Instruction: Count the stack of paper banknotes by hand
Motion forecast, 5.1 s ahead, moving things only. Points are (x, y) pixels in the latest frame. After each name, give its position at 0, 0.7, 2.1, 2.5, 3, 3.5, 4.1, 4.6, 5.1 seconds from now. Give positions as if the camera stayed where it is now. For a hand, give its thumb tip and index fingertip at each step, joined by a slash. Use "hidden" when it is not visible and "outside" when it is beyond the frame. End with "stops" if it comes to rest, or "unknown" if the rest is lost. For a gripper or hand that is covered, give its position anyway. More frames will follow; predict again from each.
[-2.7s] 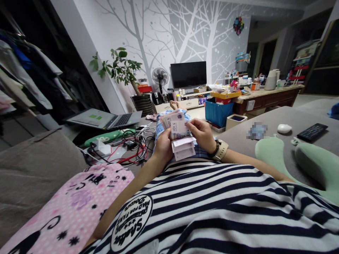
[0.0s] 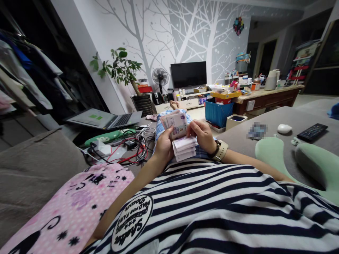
left hand: (175, 123)/(177, 119) (178, 128)/(178, 122) (175, 124)/(176, 118) (178, 129)/(177, 119) (175, 125)/(178, 119) (177, 123)/(180, 118) (176, 123)/(178, 118) (178, 128)/(177, 119) (176, 123)/(176, 119)

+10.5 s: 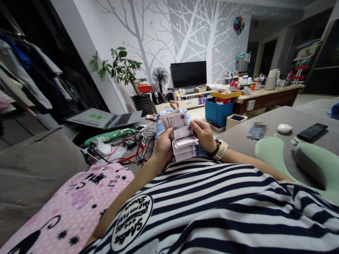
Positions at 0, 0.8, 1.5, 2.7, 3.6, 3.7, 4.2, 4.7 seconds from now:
right hand: (186, 119)/(195, 132) (177, 134)/(186, 127) (178, 125)/(189, 125) (182, 122)/(190, 130) (178, 123)/(191, 130) (177, 123)/(191, 129) (182, 121)/(193, 129) (181, 123)/(189, 126)

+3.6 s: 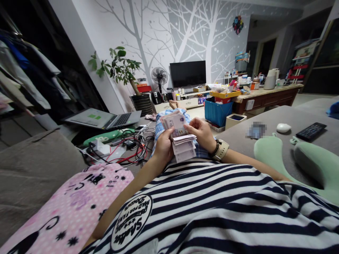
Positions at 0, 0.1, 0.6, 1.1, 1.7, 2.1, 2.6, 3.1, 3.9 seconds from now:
right hand: (177, 123)/(190, 130) (176, 123)/(190, 129) (180, 121)/(192, 129) (180, 123)/(188, 126) (181, 120)/(189, 126) (182, 120)/(189, 126) (184, 118)/(191, 127) (184, 120)/(190, 127) (178, 121)/(189, 128)

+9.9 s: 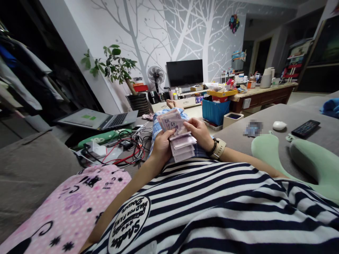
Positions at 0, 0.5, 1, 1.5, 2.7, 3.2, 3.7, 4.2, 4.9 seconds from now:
left hand: (177, 128)/(175, 123) (171, 124)/(173, 122) (171, 125)/(173, 124) unknown

